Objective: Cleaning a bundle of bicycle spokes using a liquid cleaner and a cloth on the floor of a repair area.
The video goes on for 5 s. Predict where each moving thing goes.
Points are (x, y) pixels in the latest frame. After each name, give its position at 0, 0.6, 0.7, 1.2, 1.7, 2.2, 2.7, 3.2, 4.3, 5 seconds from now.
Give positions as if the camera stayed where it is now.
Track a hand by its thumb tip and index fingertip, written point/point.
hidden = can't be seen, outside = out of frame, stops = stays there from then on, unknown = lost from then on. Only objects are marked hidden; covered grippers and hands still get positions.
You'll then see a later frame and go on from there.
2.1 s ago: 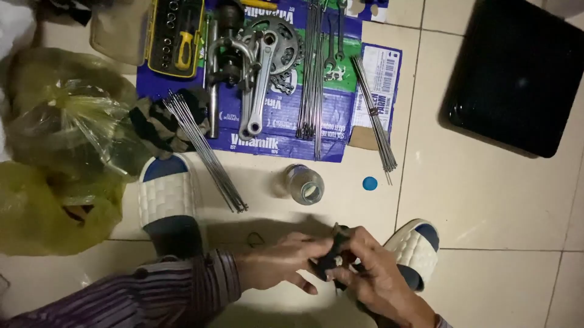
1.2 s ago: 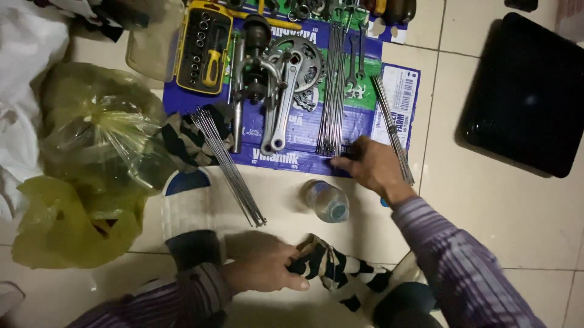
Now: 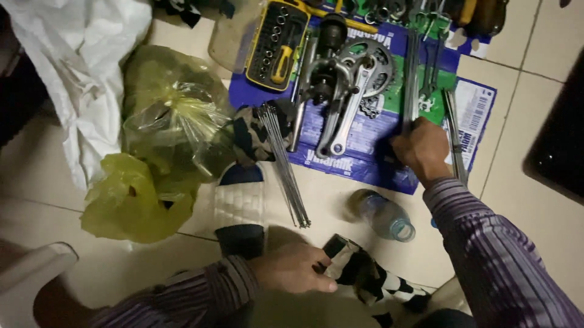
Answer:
bundle of steel bicycle spokes: (411, 102) (414, 105) (415, 105) (478, 139) (412, 294) outside (445, 316) (442, 298) (481, 271) (514, 258)
black and cream patterned cloth: (367, 275) (366, 273) (367, 274) (375, 284) (381, 296) stops
left hand: (330, 287)/(323, 271) (326, 285)/(319, 270) (327, 285)/(319, 271) (338, 277)/(333, 283) (472, 318)/(438, 266) outside/(398, 300) (401, 323)/outside (410, 305)/(412, 316) outside outside
right hand: (401, 141)/(411, 139) (405, 131)/(411, 131) (415, 130)/(409, 129) (472, 185)/(458, 175) outside outside (486, 308)/(483, 261) (433, 271)/(415, 282) (454, 248)/(442, 247) (464, 243)/(468, 245)

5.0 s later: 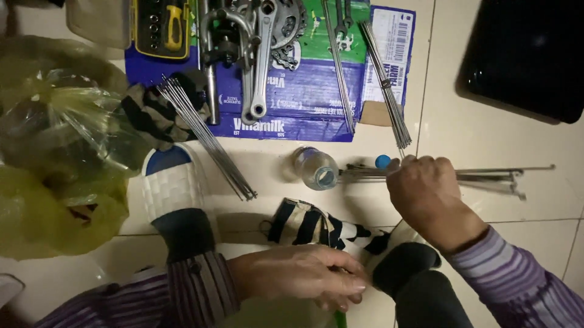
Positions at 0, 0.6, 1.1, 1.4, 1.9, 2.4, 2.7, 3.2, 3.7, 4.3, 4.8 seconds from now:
bundle of steel bicycle spokes: (438, 176) (451, 216) (392, 220) (363, 209) (335, 199) (327, 202) (319, 205) (325, 229) (340, 222) (363, 218) (364, 209)
left hand: (359, 281)/(365, 290) (345, 226)/(353, 254) (307, 233)/(307, 214) (306, 206)/(301, 202) (287, 219)/(289, 202) (288, 206)/(297, 209) (283, 201)/(288, 209) (300, 242)/(303, 240) (301, 235)/(300, 243) (310, 236)/(312, 250) (285, 225)/(309, 213)
right hand: (400, 174)/(406, 174) (429, 210)/(418, 193) (396, 222)/(370, 206) (362, 206)/(346, 203) (336, 203)/(329, 192) (345, 213)/(336, 190) (357, 216)/(340, 195) (350, 241)/(345, 234) (348, 234)/(352, 212) (377, 212)/(368, 207) (399, 199)/(396, 201)

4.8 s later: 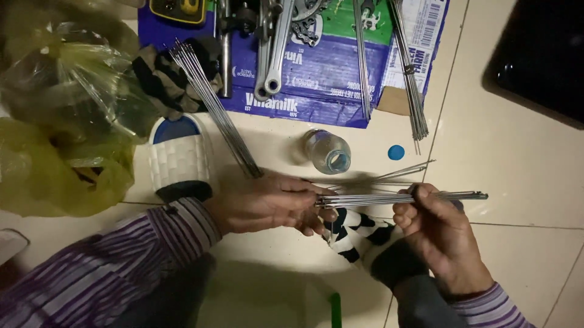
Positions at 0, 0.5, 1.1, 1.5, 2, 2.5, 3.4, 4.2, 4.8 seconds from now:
bundle of steel bicycle spokes: (388, 199) (397, 196) (404, 195) (409, 194) (419, 197) (428, 210) (438, 197) (379, 208) (367, 178)
left hand: (306, 205)/(331, 197) (313, 191)/(326, 197) (315, 190)/(325, 196) (324, 201)/(332, 194) (314, 201)/(331, 181) (307, 205)/(319, 195) (338, 190)/(344, 139) (333, 172)/(343, 163) (333, 180)/(343, 151)
right hand: (423, 192)/(420, 194) (422, 193)/(415, 189) (420, 191)/(416, 192) (417, 192)/(415, 191) (414, 195)/(412, 193) (405, 212)/(407, 203) (417, 203)/(434, 187) (345, 191)/(346, 187) (340, 176)/(338, 163)

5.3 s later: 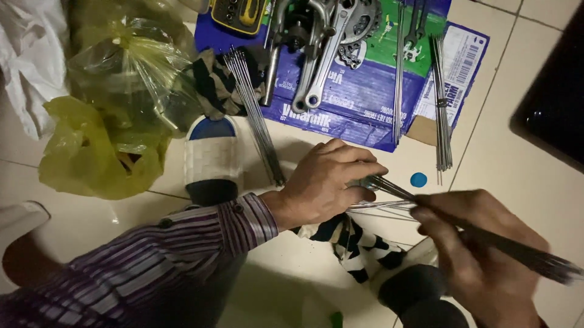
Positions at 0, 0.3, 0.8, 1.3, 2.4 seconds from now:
bundle of steel bicycle spokes: (456, 223) (461, 234) (461, 234) (464, 237) (477, 223)
right hand: (423, 215)/(423, 205) (425, 259)/(443, 249) (414, 270)/(438, 246) (464, 264)/(474, 250) (515, 238)/(501, 255)

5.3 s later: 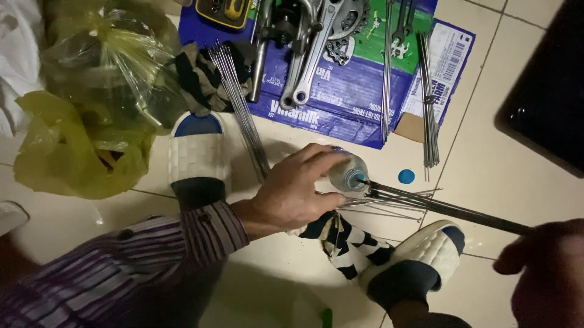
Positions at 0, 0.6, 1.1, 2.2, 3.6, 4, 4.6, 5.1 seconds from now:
bundle of steel bicycle spokes: (474, 217) (455, 210) (383, 205) (405, 204) hidden hidden (392, 238) (412, 234)
left hand: (342, 200)/(348, 159) (347, 201)/(357, 170) (338, 199)/(360, 170) (343, 199)/(359, 172) (352, 200)/(362, 169) (351, 201)/(363, 170) (350, 204)/(364, 176) (349, 203)/(365, 177)
right hand: (481, 253)/(506, 263) (502, 221)/(499, 219) (358, 198)/(358, 189) (392, 204)/(392, 197) unknown

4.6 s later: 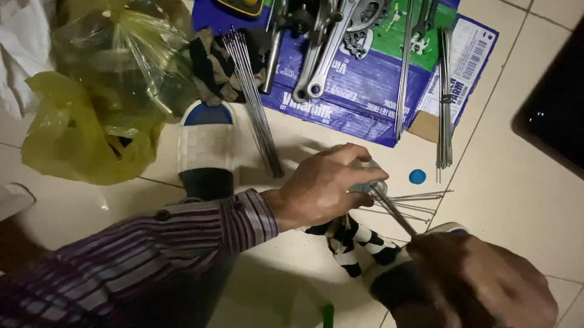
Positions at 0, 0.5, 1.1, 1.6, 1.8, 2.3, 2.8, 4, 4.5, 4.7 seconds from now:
bundle of steel bicycle spokes: (415, 237) (437, 234) (472, 240) (439, 214) (410, 191) (319, 181) (267, 141) (273, 119) (269, 125) (271, 125)
left hand: (367, 200)/(384, 173) (366, 199)/(384, 173) (370, 201)/(385, 170) (366, 202)/(381, 163) (351, 199)/(379, 179) (320, 159)/(335, 167) (272, 138)/(276, 150) (242, 91)/(245, 68) (256, 116)/(256, 104) (251, 118)/(251, 99)
right hand: (411, 260)/(409, 254) (433, 251)/(432, 254) (532, 253)/(529, 252) unknown

